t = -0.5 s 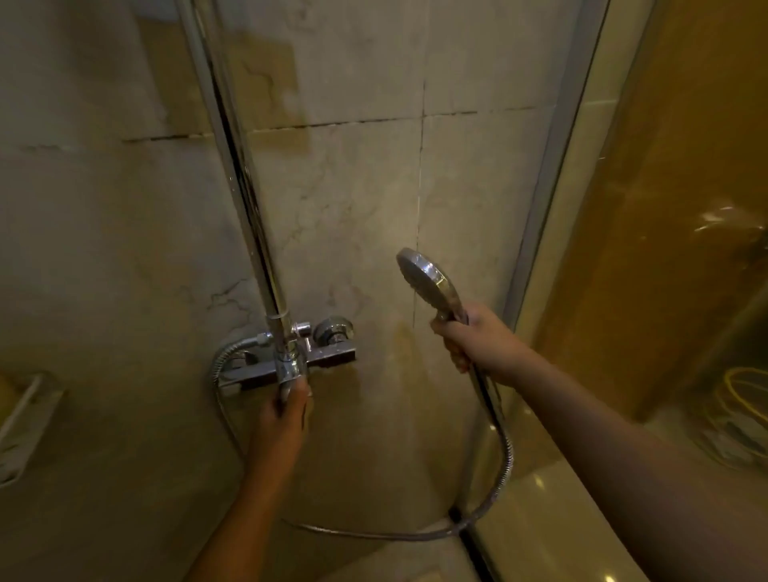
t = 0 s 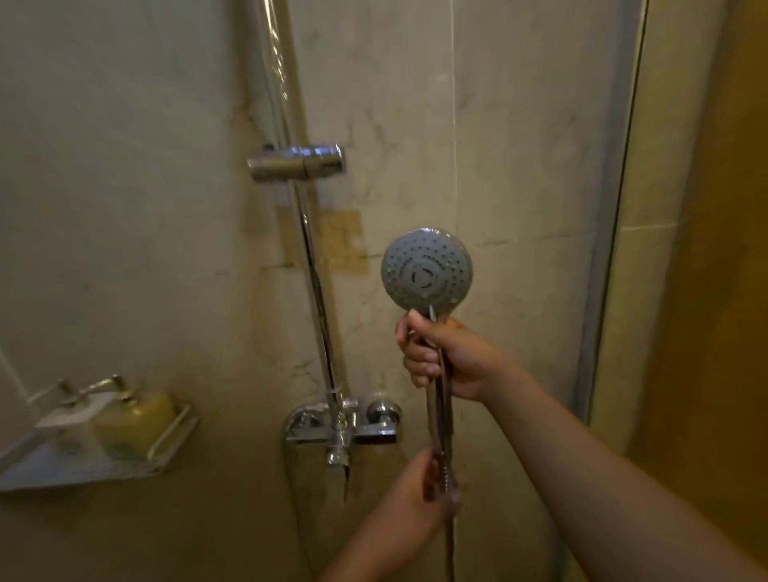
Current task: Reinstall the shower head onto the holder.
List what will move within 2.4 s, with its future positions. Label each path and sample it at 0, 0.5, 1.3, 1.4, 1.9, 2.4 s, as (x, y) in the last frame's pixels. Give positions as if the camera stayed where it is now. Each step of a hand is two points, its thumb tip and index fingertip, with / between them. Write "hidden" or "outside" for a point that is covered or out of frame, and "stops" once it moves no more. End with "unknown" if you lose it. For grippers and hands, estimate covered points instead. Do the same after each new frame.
chrome handheld shower head with hose: (432, 310) (388, 171) outside outside (319, 15) (318, 16)
left hand: (464, 498)/(453, 448) (384, 325)/(394, 332) (351, 188)/(363, 200) (344, 189)/(357, 203) (350, 215)/(361, 223) (350, 224)/(359, 232)
right hand: (406, 316)/(399, 339) (360, 262)/(372, 267) (316, 94)/(336, 101) (307, 93)/(328, 100) (308, 126)/(332, 128) (310, 134)/(332, 136)

